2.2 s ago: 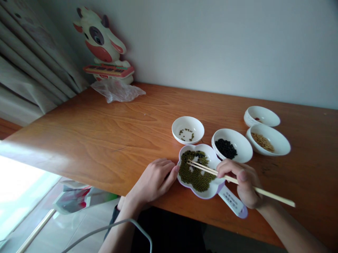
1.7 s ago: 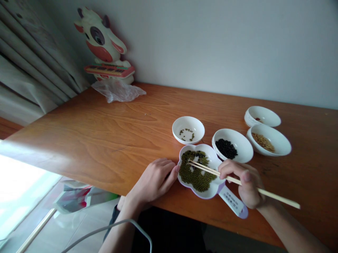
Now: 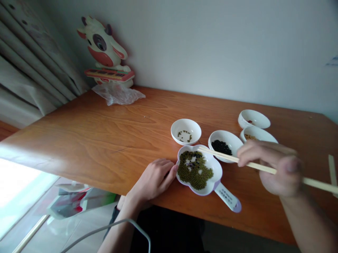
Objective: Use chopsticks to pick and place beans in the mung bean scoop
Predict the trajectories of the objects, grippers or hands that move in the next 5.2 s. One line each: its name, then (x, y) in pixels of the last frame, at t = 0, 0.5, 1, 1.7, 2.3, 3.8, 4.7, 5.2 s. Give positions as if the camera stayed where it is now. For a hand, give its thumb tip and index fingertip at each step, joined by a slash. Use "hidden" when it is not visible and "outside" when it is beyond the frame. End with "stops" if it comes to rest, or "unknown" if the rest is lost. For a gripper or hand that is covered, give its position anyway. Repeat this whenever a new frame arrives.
pair of wooden chopsticks: (257, 166) (214, 148) (213, 150) (211, 151) (216, 142) (212, 143) stops
right hand: (281, 157)/(241, 167) (194, 139)/(201, 159) (193, 145)/(201, 161) (191, 146)/(201, 162) (195, 136)/(201, 154) stops

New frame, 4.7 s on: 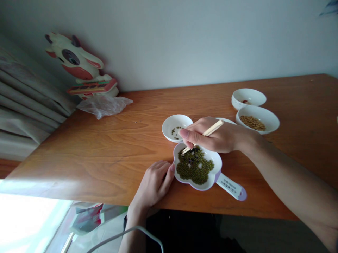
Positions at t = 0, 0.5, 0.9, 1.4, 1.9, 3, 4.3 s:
pair of wooden chopsticks: (201, 138) (201, 138) (203, 136) (204, 135) (203, 137) (204, 137) (213, 135)
right hand: (179, 136)/(193, 150) (180, 135)/(193, 151) (180, 136)/(193, 150) (181, 135)/(195, 151) (181, 135)/(196, 150) (180, 136)/(195, 152) (188, 131)/(202, 149)

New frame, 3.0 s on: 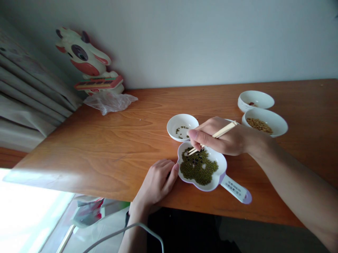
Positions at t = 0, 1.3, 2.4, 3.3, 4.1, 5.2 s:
pair of wooden chopsticks: (211, 138) (221, 135) (209, 142) (256, 118) (211, 146) (214, 148)
right hand: (187, 135)/(201, 152) (196, 130)/(209, 150) (185, 138)/(199, 154) (231, 100)/(234, 132) (186, 146)/(203, 158) (187, 149)/(207, 158)

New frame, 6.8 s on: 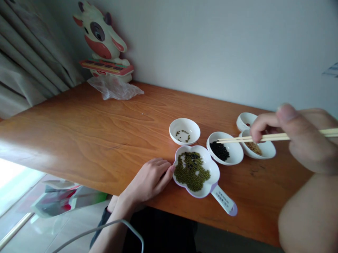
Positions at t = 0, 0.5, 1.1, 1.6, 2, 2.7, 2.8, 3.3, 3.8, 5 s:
pair of wooden chopsticks: (267, 138) (244, 148) (221, 158) (218, 158) (216, 157) (262, 138) (269, 134) (229, 155) (221, 158) (221, 158)

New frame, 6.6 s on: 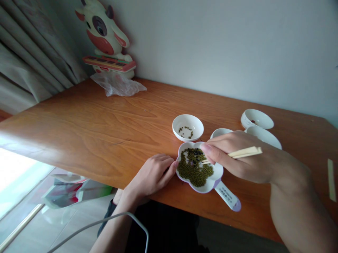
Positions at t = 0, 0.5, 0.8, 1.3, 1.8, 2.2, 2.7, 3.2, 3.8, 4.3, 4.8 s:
left hand: (178, 164)/(173, 175) (178, 164)/(172, 175) (178, 164)/(172, 175) (178, 164)/(172, 175) (178, 164)/(171, 175) (178, 164)/(172, 175) (178, 164)/(171, 175) (178, 164)/(172, 175) (177, 163)/(171, 174) (176, 161)/(169, 172) (176, 160)/(167, 171)

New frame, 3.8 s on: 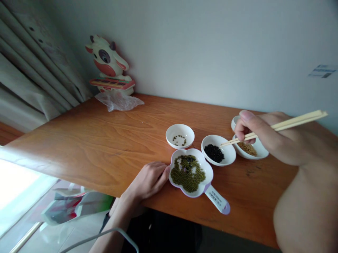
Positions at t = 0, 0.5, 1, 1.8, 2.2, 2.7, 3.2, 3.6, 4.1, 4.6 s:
pair of wooden chopsticks: hidden hidden hidden (229, 150) (226, 145) (223, 144) (212, 147) (209, 148) stops

